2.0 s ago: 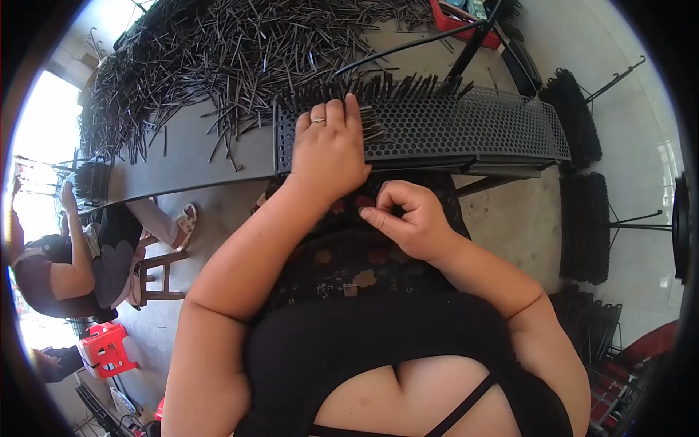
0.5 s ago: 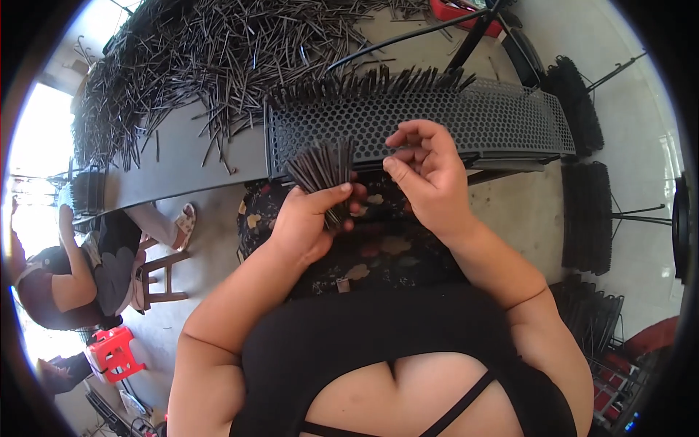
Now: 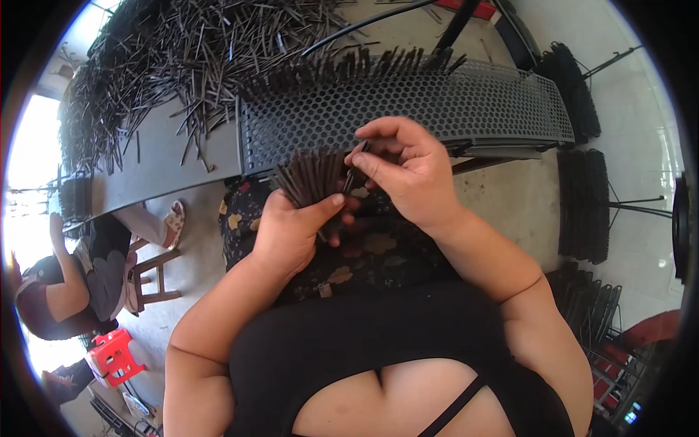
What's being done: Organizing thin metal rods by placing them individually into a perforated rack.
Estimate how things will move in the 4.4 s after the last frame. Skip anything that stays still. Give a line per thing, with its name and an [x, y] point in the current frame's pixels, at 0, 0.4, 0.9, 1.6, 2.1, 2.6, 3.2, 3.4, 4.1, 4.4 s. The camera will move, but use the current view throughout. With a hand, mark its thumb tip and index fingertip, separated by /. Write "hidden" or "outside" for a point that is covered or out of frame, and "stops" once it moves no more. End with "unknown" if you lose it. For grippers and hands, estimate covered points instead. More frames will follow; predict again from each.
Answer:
bundle of thin dark metal rods: [312, 186] [299, 176] [298, 176] [306, 178] [307, 178] [296, 175] [297, 176] [296, 177] [296, 177] [311, 175]
few thin dark metal rods: hidden hidden hidden hidden [348, 166] [449, 56] [435, 60] hidden hidden hidden
left hand: [340, 195]/[344, 182] [319, 183]/[325, 178] [318, 183]/[326, 182] [331, 186]/[337, 176] [337, 188]/[344, 178] [320, 185]/[321, 186] [318, 187]/[321, 186] [318, 189]/[320, 187] [317, 187]/[321, 185] [340, 184]/[347, 180]
right hand: [361, 156]/[363, 132] [448, 48]/[453, 40] [402, 55]/[399, 42] [349, 161]/[344, 119] [346, 157]/[345, 142] [475, 45]/[476, 40] [452, 49]/[454, 46] [422, 53]/[425, 44] [431, 55]/[428, 42] [351, 167]/[341, 135]

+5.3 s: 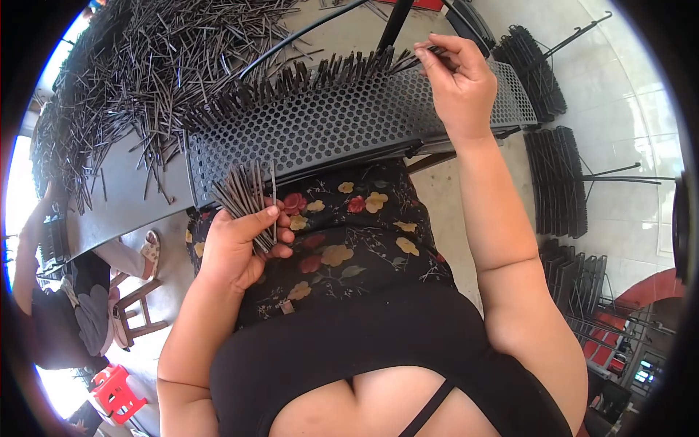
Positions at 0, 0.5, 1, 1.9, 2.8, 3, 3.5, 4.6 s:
bundle of thin dark metal rods: [249, 199] [249, 199] [249, 201] [250, 200] [198, 217] [203, 216] [206, 220] [201, 216]
few thin dark metal rods: hidden hidden hidden hidden [209, 142] [200, 113] [215, 117] hidden
left hand: [274, 205]/[278, 204] [272, 206]/[274, 206] [273, 209]/[276, 209] [270, 207]/[274, 207] [222, 219]/[230, 217] [225, 222]/[234, 221] [228, 227]/[236, 223] [225, 220]/[235, 210]
right hand: [420, 51]/[430, 40] [396, 48]/[399, 32] [405, 47]/[405, 27] [396, 49]/[394, 39] [211, 114]/[212, 100] [212, 94]/[211, 81] [231, 98]/[228, 87] [208, 163]/[208, 148]

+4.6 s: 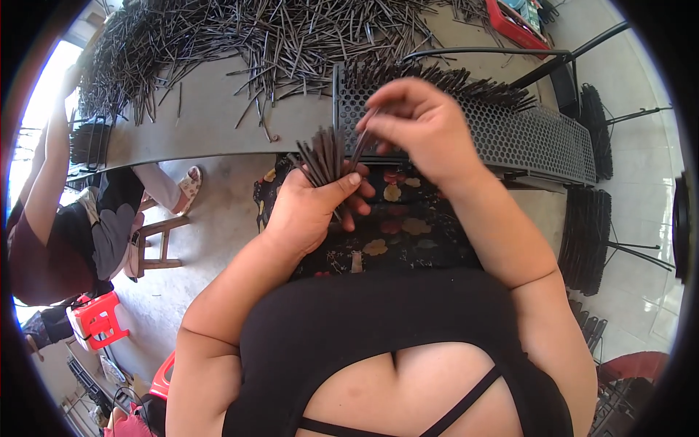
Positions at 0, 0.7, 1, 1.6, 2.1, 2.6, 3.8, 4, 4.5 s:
bundle of thin dark metal rods: [327, 164] [340, 166] stops
few thin dark metal rods: [363, 140] [402, 75] hidden hidden hidden hidden hidden hidden hidden
few thin dark metal rods: hidden hidden hidden [387, 138] [412, 79] hidden hidden hidden hidden
left hand: [357, 176]/[364, 170] [355, 171]/[371, 175] [362, 173]/[373, 176] [367, 171]/[373, 168] [364, 175]/[370, 177] [362, 177]/[368, 178] [370, 175]/[374, 177] stops
right hand: [370, 117]/[370, 103] [424, 65]/[428, 63] [392, 72]/[392, 65] [408, 109]/[406, 98] [434, 73]/[435, 66] [420, 83]/[417, 73] [450, 67]/[450, 60] [448, 67]/[448, 59] [433, 72]/[430, 61]

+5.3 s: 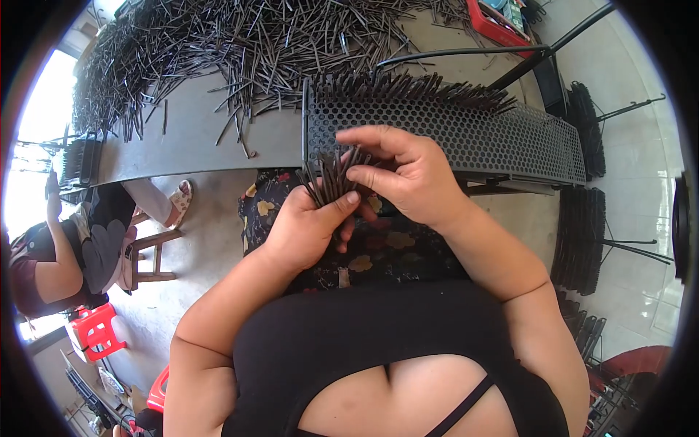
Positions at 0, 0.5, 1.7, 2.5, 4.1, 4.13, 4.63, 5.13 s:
bundle of thin dark metal rods: [330, 184] [323, 179] [333, 185] [332, 181] [325, 182] [325, 182] [337, 180] [357, 169]
few thin dark metal rods: hidden [372, 155] [429, 103] hidden hidden hidden hidden hidden
left hand: [355, 193]/[363, 187] [348, 186]/[359, 186] [352, 196]/[359, 195] [349, 188]/[358, 188] [346, 188]/[353, 192] [346, 188]/[353, 192] [357, 187]/[365, 191] [383, 179]/[392, 182]
right hand: [356, 169]/[349, 142] [390, 134]/[385, 117] [448, 95]/[454, 90] [412, 80]/[411, 71] [444, 83]/[444, 74] [442, 83]/[443, 74] [420, 82]/[415, 65] [404, 138]/[401, 129]

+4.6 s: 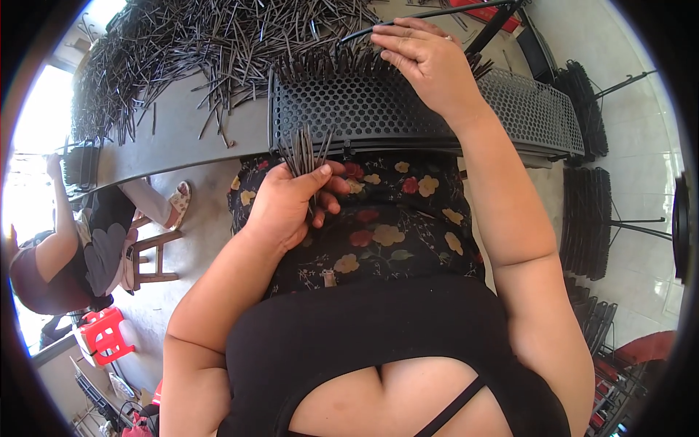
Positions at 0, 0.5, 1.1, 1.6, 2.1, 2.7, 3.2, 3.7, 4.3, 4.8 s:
bundle of thin dark metal rods: [307, 160] [323, 146] [315, 157] [313, 153] [313, 156] [305, 155] [319, 157] [314, 159] [304, 157] [306, 158]
few thin dark metal rods: hidden hidden hidden hidden [393, 102] [439, 58] hidden hidden hidden hidden
few thin dark metal rods: hidden hidden hidden hidden hidden hidden hidden [360, 137] [464, 67] hidden
left hand: [327, 165]/[338, 169] [350, 153]/[362, 157] [329, 158]/[350, 159] [327, 159]/[342, 164] [337, 162]/[353, 164] [321, 162]/[336, 166] [335, 160]/[355, 165] [346, 170]/[357, 174] [333, 169]/[340, 166] [335, 175]/[337, 175]
right hand: [385, 54]/[377, 38] [366, 108]/[364, 100] [431, 60]/[430, 52] [403, 54]/[400, 42] [410, 81]/[407, 68] [434, 60]/[434, 46] [361, 119]/[354, 85] [378, 112]/[378, 99] [474, 63]/[474, 55] [443, 61]/[446, 49]

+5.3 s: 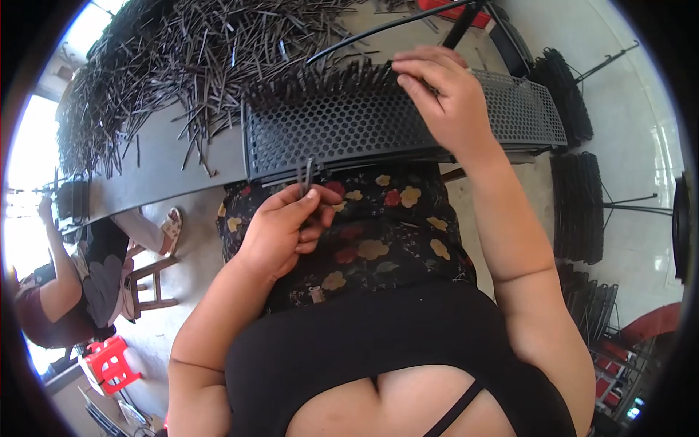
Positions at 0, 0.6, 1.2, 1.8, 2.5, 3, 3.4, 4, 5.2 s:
few thin dark metal rods: hidden [421, 92] [444, 65] hidden hidden hidden hidden hidden hidden
left hand: [310, 189]/[327, 197] [345, 225]/[348, 215] [349, 233]/[348, 213] [346, 232]/[343, 207] [225, 119]/[190, 103] [232, 88]/[203, 75] [178, 125]/[195, 82] [231, 89]/[230, 60] [189, 89]/[163, 90]
right hand: [400, 80]/[399, 66] [441, 72]/[440, 61] [445, 62]/[443, 51] [436, 67]/[433, 53] [436, 91]/[442, 55] [437, 95]/[447, 61] [440, 97]/[460, 49] [449, 101]/[459, 62] [446, 101]/[456, 64]

